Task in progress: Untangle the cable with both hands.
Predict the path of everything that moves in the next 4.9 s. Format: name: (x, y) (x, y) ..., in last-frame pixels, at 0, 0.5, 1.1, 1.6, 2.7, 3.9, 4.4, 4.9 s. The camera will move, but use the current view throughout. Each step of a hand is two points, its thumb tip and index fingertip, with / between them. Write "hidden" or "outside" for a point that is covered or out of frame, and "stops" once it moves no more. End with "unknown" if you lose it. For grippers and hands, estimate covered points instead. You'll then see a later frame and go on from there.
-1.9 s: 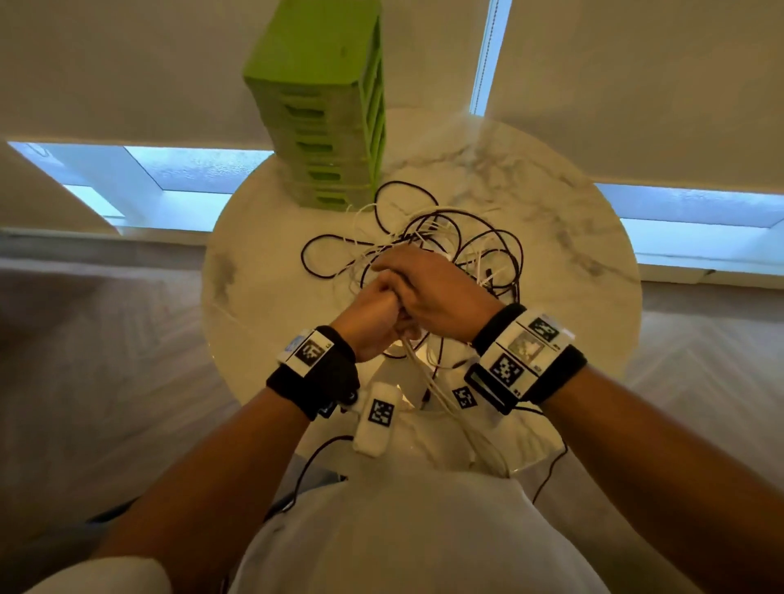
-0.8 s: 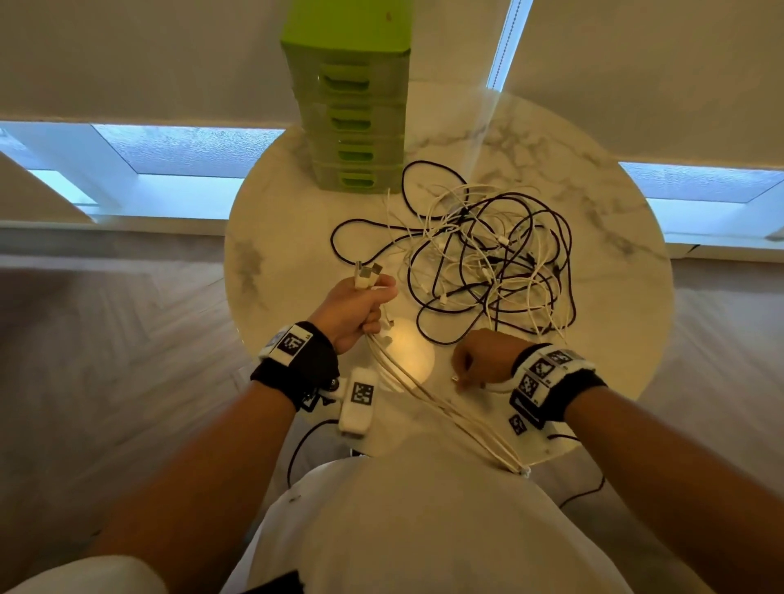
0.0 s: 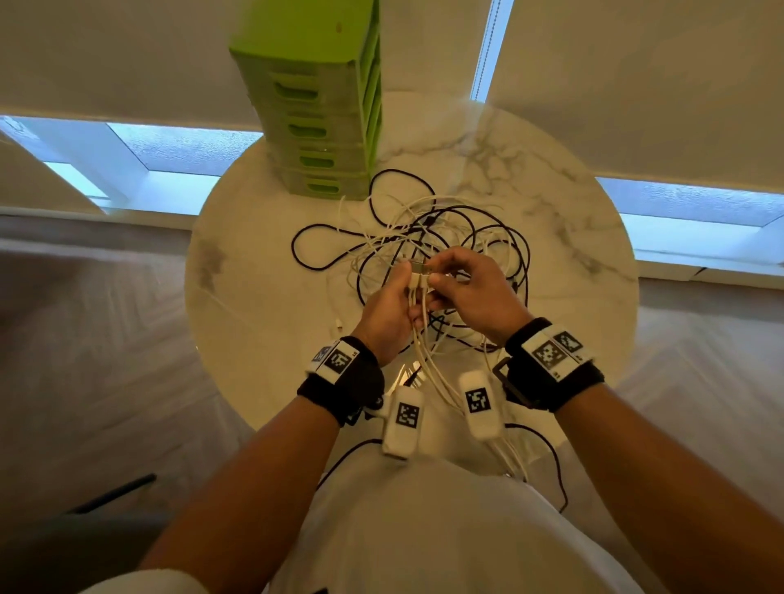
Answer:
bundle of white cables: (424, 349) (458, 325) (457, 290) (416, 300) (438, 300) (419, 317) (425, 308) (395, 288)
tangle of black and white cables: (447, 245) (447, 245) (447, 245) (447, 245) (447, 245) (441, 263) (448, 275) (444, 278)
white USB cable: (429, 294) (457, 276) (456, 256) (450, 268) (459, 163) (356, 102) (517, 90) outside
left hand: (406, 262)/(439, 274) (454, 241)/(461, 241) (472, 200)/(475, 169) (402, 153)/(423, 151) (460, 182)/(475, 185) (428, 157)/(436, 139) (455, 196)/(459, 189) (362, 143)/(376, 143)
right hand: (431, 275)/(426, 268) (456, 242)/(444, 221) (463, 242)/(436, 243) (482, 286)/(488, 296) (475, 198)/(475, 159) (457, 165)/(454, 178) (489, 80)/(489, 62) (504, 227)/(491, 235)

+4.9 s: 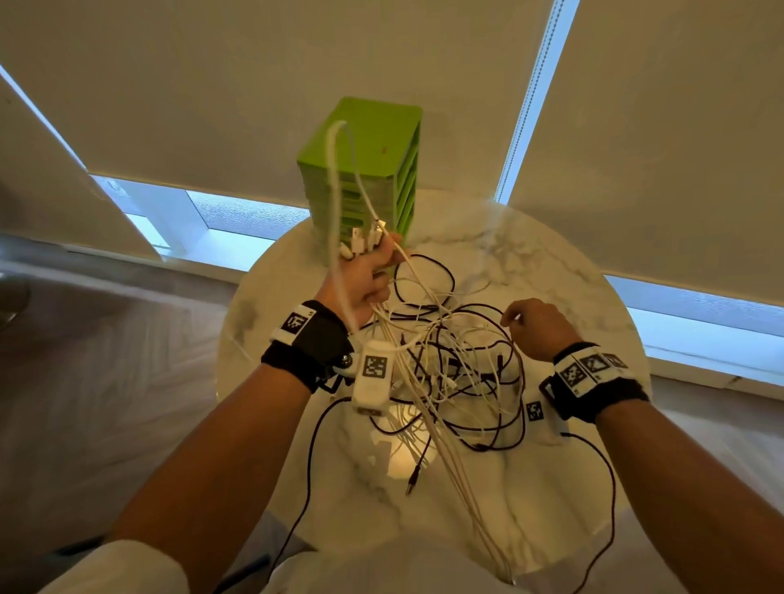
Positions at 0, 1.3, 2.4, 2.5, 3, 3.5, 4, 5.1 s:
bundle of white cables: (404, 367) (416, 357) (420, 389) (428, 405) (460, 422) (506, 399) (681, 371) (741, 424)
tangle of black and white cables: (453, 361) (453, 365) (473, 376) (474, 378) (545, 389) stops
white USB cable: (337, 141) (305, 168) (348, 254) (347, 254) (479, 198) (756, 372) hidden hidden
left hand: (390, 242)/(401, 245) (420, 220)/(435, 216) (449, 258)/(453, 268) (481, 288)/(478, 301) (499, 294)/(494, 305) (520, 244)/(536, 261) (719, 260)/(735, 297) outside
right hand: (512, 321)/(500, 326) (470, 280)/(471, 299) (503, 246)/(497, 236) (495, 213)/(496, 195) (603, 228)/(583, 250) outside (663, 396)/(649, 352) (768, 451)/(751, 447)

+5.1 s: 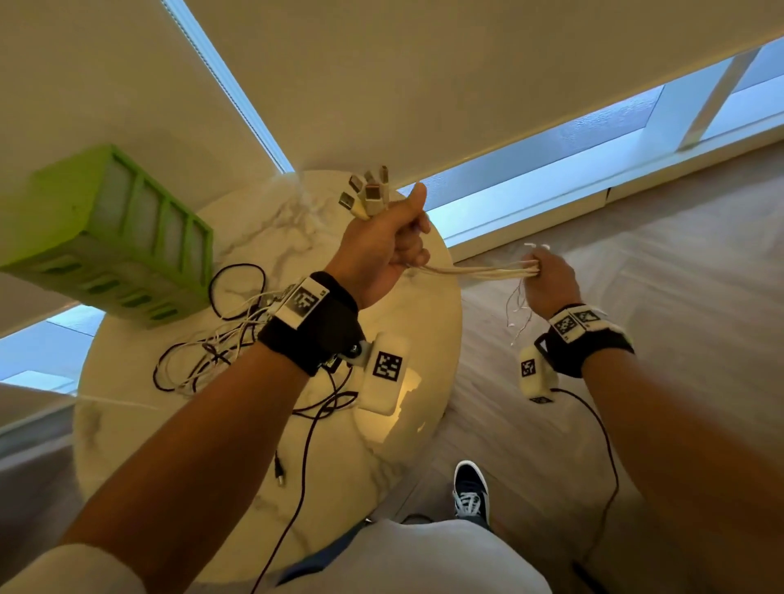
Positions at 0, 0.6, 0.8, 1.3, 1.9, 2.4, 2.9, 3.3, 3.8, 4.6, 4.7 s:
bundle of white cables: (466, 271) (437, 326) (433, 329) (346, 359) (188, 427) (162, 471) (169, 468) (173, 463) (216, 422) (188, 387) (184, 384)
tangle of black and white cables: (239, 343) (239, 343) (239, 343) (239, 343) (239, 343) (250, 351) (286, 341) stops
black USB cable: hidden hidden hidden hidden (228, 450) (228, 450) (257, 433) (172, 386) (152, 361) (156, 347) (161, 345)
left hand: (418, 187)/(424, 227) (424, 223)/(409, 268) (428, 251)/(427, 268) (332, 298)/(325, 299) (139, 344)/(141, 362) (102, 384)/(123, 393) (117, 377)/(134, 386) (136, 372)/(150, 377) (188, 344)/(190, 339) (96, 301)/(125, 322) (71, 288)/(101, 310)
right hand: (534, 270)/(523, 274) (480, 248)/(474, 245) (403, 219)/(392, 213) (252, 279)/(262, 279) (134, 349)/(152, 373) (215, 372)/(217, 368) (274, 439)/(278, 435) (208, 373)/(212, 383) (200, 353)/(198, 366) (223, 345)/(239, 343) (234, 340)/(249, 339)

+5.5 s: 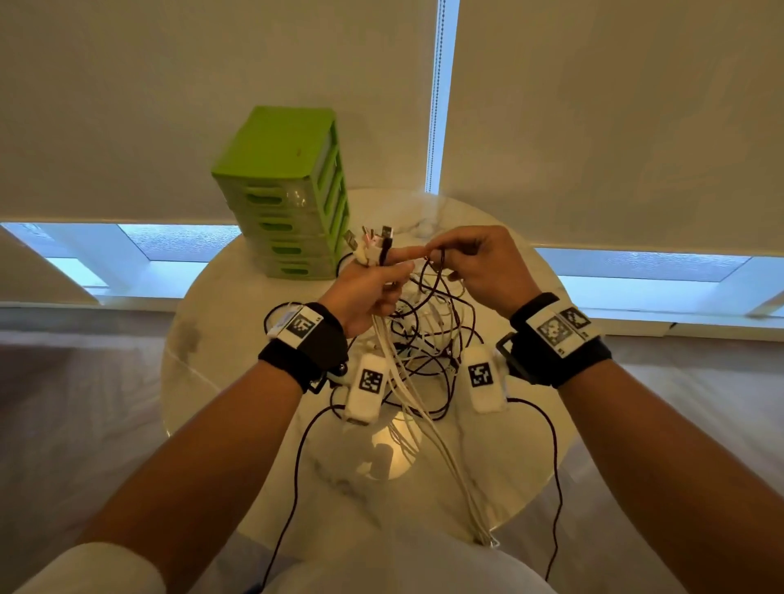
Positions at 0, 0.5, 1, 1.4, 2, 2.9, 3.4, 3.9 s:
bundle of white cables: (394, 367) (392, 365) (379, 345) (381, 346) (385, 349) (369, 365) (383, 358) (366, 341)
tangle of black and white cables: (426, 325) (420, 344) (400, 335) (402, 331) (417, 332) (401, 325) (416, 315) (408, 291)
black USB cable: (435, 263) (415, 255) (385, 234) (464, 223) (433, 157) (442, 152) (446, 115) (354, 136)
left hand: (407, 266)/(422, 256) (399, 247)/(411, 258) (362, 210)/(384, 211) (380, 217)/(384, 197) (382, 226)/(392, 242) (387, 270)/(397, 274) (379, 254)/(389, 263) (306, 211)/(319, 221)
right hand: (437, 251)/(427, 247) (417, 276)/(416, 267) (445, 237)/(444, 216) (411, 244)/(407, 267) (402, 269)/(405, 265) (379, 247)/(383, 261) (408, 256)/(400, 252) (483, 264)/(482, 273)

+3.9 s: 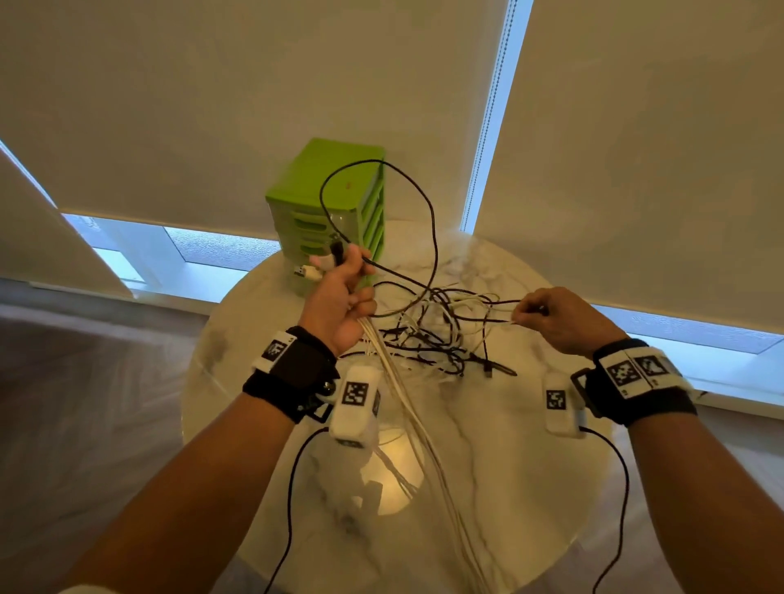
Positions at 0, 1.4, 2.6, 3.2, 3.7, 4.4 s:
bundle of white cables: (394, 380) (393, 376) (423, 376) (637, 315) (708, 318) (628, 353)
tangle of black and white cables: (435, 328) (438, 347) (445, 392) stops
black USB cable: (410, 184) (380, 246) (584, 221) (653, 304) (718, 336) (630, 387)
left hand: (353, 247)/(365, 257) (437, 305)/(443, 306) (475, 245)/(487, 277) (679, 208)/(694, 251) outside (644, 199)/(636, 242)
right hand: (518, 315)/(515, 324) (426, 256)/(414, 267) (633, 218)/(642, 187) (601, 321)/(596, 307) (645, 367)/(647, 400) (624, 382)/(613, 374)

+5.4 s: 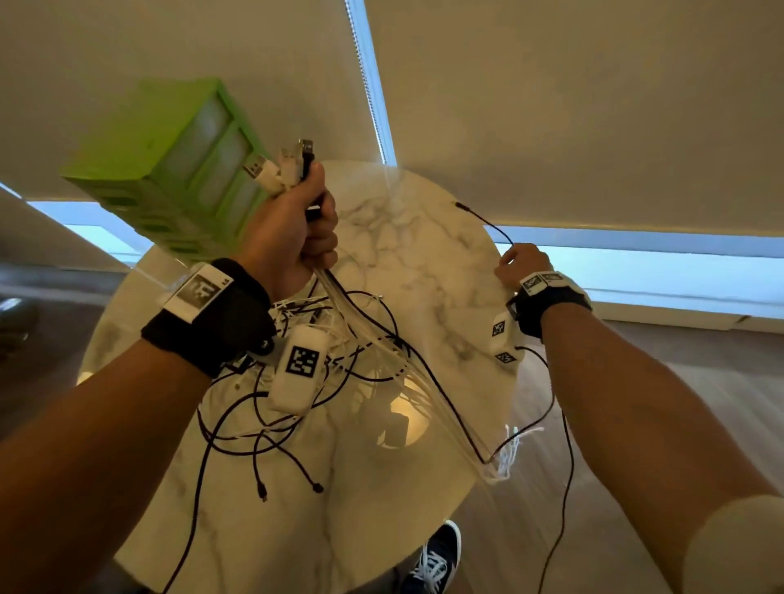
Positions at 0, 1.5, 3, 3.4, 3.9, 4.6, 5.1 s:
bundle of white cables: (368, 331) (193, 423) (172, 459) (155, 482) (197, 457) (190, 435) (181, 432)
tangle of black and white cables: (294, 386) (294, 386) (294, 386) (294, 386) (228, 383) (181, 407) (190, 406)
black USB cable: (472, 441) (211, 426) (202, 510) (190, 533) (231, 528) (218, 502) (211, 499)
white USB cable: hidden hidden hidden hidden (238, 349) (166, 320) (160, 318)
left hand: (322, 163)/(322, 211) (189, 315)/(160, 351) (153, 337)/(164, 359) (146, 349)/(161, 372) (209, 348)/(212, 347) (181, 320)/(171, 316) (166, 313)/(181, 316)
right hand: (506, 269)/(507, 266) (112, 300)/(138, 277) (299, 394)/(313, 397) (295, 404)/(312, 389) (250, 364)/(258, 371) (170, 335)/(176, 334) (160, 337)/(162, 335)

